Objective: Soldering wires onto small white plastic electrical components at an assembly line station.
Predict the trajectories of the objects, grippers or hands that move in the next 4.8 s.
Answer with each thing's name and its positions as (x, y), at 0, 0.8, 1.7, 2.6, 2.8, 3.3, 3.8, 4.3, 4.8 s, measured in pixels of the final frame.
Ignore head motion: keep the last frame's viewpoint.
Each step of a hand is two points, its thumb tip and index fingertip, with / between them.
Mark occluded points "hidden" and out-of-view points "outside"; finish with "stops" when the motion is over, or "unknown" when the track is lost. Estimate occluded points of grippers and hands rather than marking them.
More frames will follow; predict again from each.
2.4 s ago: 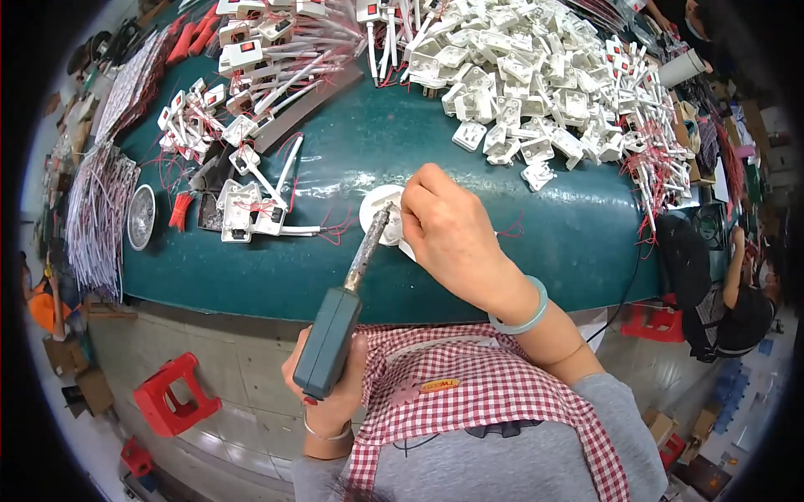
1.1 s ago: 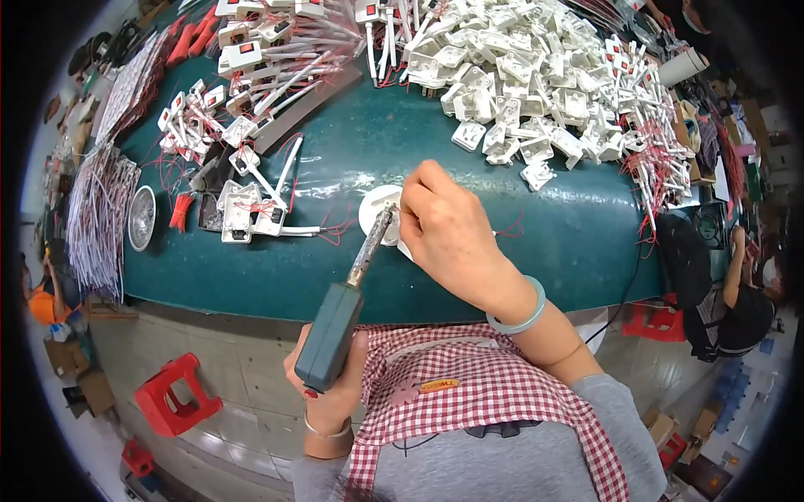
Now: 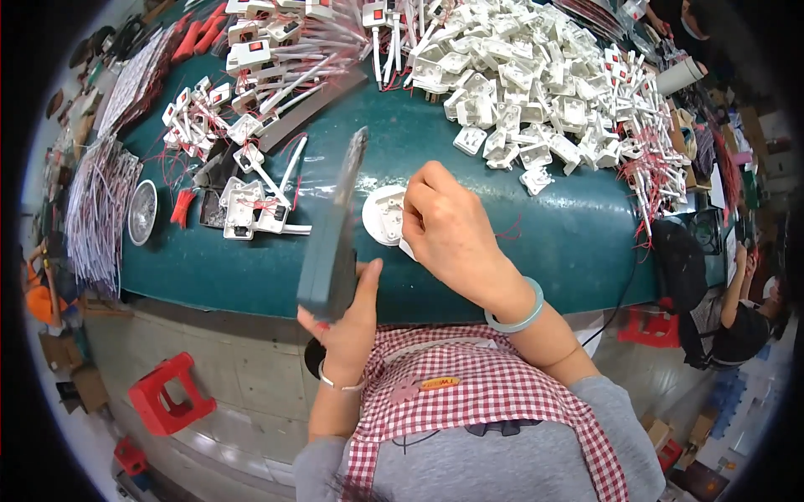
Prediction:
dark green soldering gun: (330, 248) (355, 219) (350, 220) (357, 216) (357, 216) (344, 209) (360, 216) (356, 218) (350, 213)
white switch housing with stem and red wires: (408, 251) (416, 254) (420, 251) (423, 246) (428, 240) (410, 257) (408, 264) stops
left hand: (375, 268)/(357, 258) (394, 243)/(372, 225) (395, 243)/(369, 224) (395, 238)/(376, 231) (395, 239)/(376, 232) (388, 236)/(372, 229) (399, 246)/(374, 226) (392, 245)/(370, 228) (388, 234)/(368, 221)
right hand: (414, 213)/(414, 208) (422, 240)/(422, 230) (429, 233)/(430, 228) (437, 231)/(436, 226) (445, 224)/(451, 219) (422, 242)/(429, 234) (409, 234)/(416, 223) (405, 218)/(410, 210) (403, 222)/(409, 215)

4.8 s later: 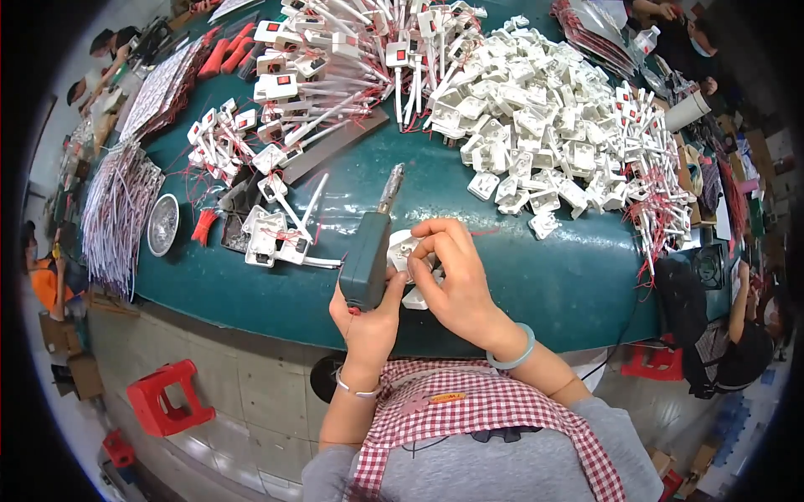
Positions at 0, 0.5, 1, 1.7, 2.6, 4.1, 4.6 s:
dark green soldering gun: (367, 251) (368, 249) (361, 246) (332, 319) (347, 358) (351, 361) (329, 371)
left hand: (402, 273)/(384, 260) (401, 273)/(380, 256) (396, 271)/(379, 256) (366, 332)/(344, 314) (374, 369)/(360, 366) (375, 372)/(360, 371) (363, 378)/(342, 368)

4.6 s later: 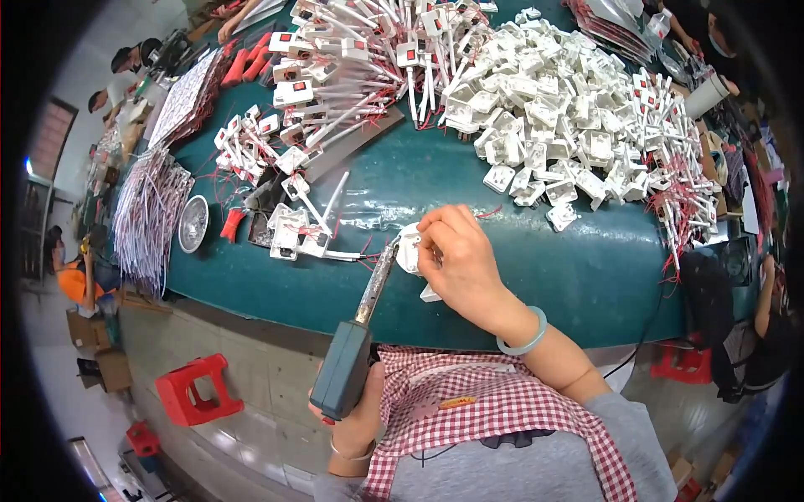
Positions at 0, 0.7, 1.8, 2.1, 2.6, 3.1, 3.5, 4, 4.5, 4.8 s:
dark green soldering gun: (344, 358) (339, 340) (282, 374) (272, 383) (283, 369) (281, 374) (285, 375) (290, 374) (288, 365) (292, 350)
white square plug base: (410, 252) (410, 252) (410, 252) (410, 252) (420, 245) (427, 246) (295, 186) (297, 196) stops
white switch housing with stem and red wires: (431, 292) (433, 291) (446, 313) (446, 313) (425, 277) (444, 276) (288, 214) (302, 221) (308, 218) (308, 218)
left hand: (376, 366)/(357, 356) (365, 352)/(340, 343) (316, 363)/(298, 356) (300, 371)/(286, 368) (313, 362)/(298, 357) (308, 365)/(290, 361) (311, 369)/(293, 363) (313, 367)/(298, 361) (309, 355)/(293, 350) (313, 344)/(297, 340)
right hand: (429, 247)/(431, 246) (433, 244)/(435, 244) (315, 282)/(244, 222) (301, 342)/(221, 309) (410, 285)/(407, 245) (434, 272)/(423, 250) (304, 214)/(279, 184) (329, 247)/(309, 221) (353, 135)/(318, 90) (323, 111)/(302, 76)

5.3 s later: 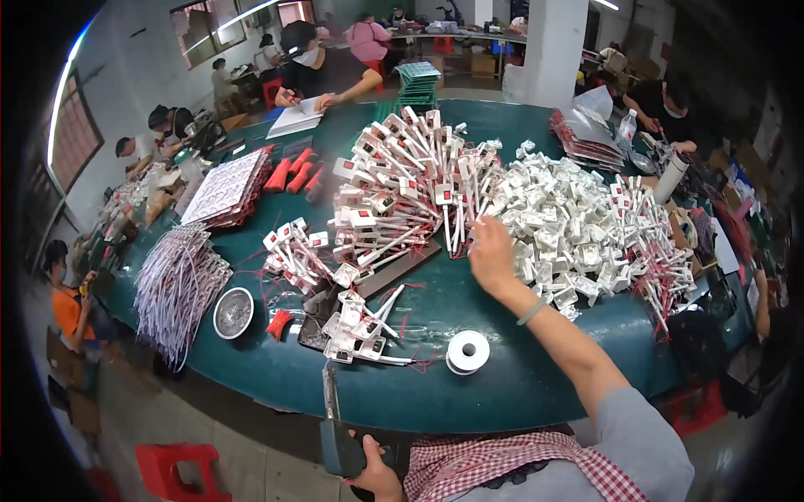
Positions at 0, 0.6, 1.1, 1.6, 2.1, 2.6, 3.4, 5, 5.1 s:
dark green soldering gun: (338, 443) (355, 443) (362, 447) (358, 452) (356, 444) (352, 432) (454, 385) (430, 387) (427, 387)
white square plug base: hidden (481, 269) (479, 346) (473, 353) stops
white switch housing with stem and red wires: hidden hidden hidden hidden hidden (374, 252) (492, 389) (498, 392) (498, 385)
left hand: (363, 438)/(347, 434) (384, 438)/(369, 428) (391, 443)/(375, 432) (384, 446)/(367, 437) (383, 435)/(367, 427) (381, 426)/(362, 415) (485, 396)/(470, 383) (465, 392)/(444, 379) (459, 394)/(435, 380)
right hand: (475, 245)/(475, 223) (488, 264)/(479, 257) (484, 339)/(475, 336) (481, 346)/(481, 341) (400, 254)/(394, 250) (402, 256)/(395, 249) (495, 386)/(490, 378) (495, 366)/(489, 362) (493, 363)/(489, 359)

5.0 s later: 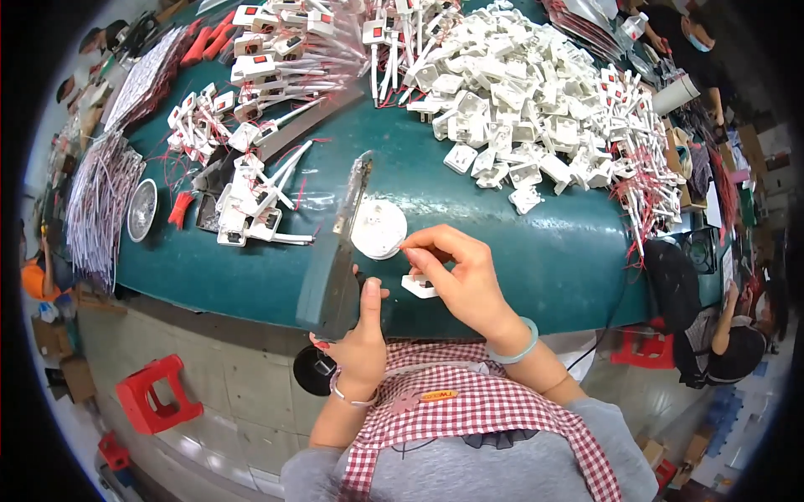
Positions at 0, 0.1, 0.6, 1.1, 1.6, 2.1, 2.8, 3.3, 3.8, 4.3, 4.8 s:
dark green soldering gun: (328, 274) (325, 273) (335, 243) (348, 226) (311, 306) (312, 338) (316, 336) (317, 335) (304, 350) (308, 307) (342, 236)
white switch housing with stem and red wires: (420, 285) (419, 276) (414, 257) (403, 261) (400, 265) stops
left hand: (373, 282)/(348, 262) (367, 283)/(338, 263) (371, 259)/(354, 250) (375, 246)/(357, 237) (343, 319)/(321, 298) (343, 347)/(325, 340) (344, 346)/(328, 334) (344, 345)/(329, 335) (339, 353)/(322, 345) (342, 314)/(320, 293) (374, 251)/(357, 245)
right hand: (416, 249)/(409, 243) (414, 244)/(409, 237) (404, 228)/(409, 225) (400, 227)/(406, 221) (400, 231)/(404, 225) (399, 233)/(401, 222) (398, 236)/(399, 224) (396, 237)/(397, 224) (396, 230)/(399, 227) (396, 236)/(397, 225) (398, 246)/(400, 238)

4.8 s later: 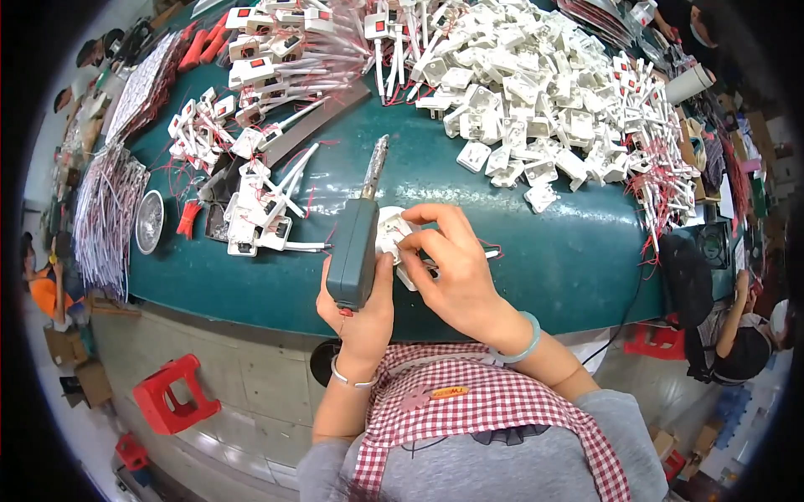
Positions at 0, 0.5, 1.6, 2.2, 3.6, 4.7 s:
dark green soldering gun: (354, 243) (351, 237) (332, 259) (332, 347) (327, 362) (321, 367)
left hand: (388, 257)/(369, 251) (376, 252)/(356, 243) (368, 269)/(351, 264) (360, 352)/(343, 345) (357, 362)/(341, 355) (355, 367)/(340, 364)
right hand: (411, 252)/(413, 245) (412, 247)/(415, 236) (401, 236)/(404, 226) (401, 234)/(406, 225) unknown

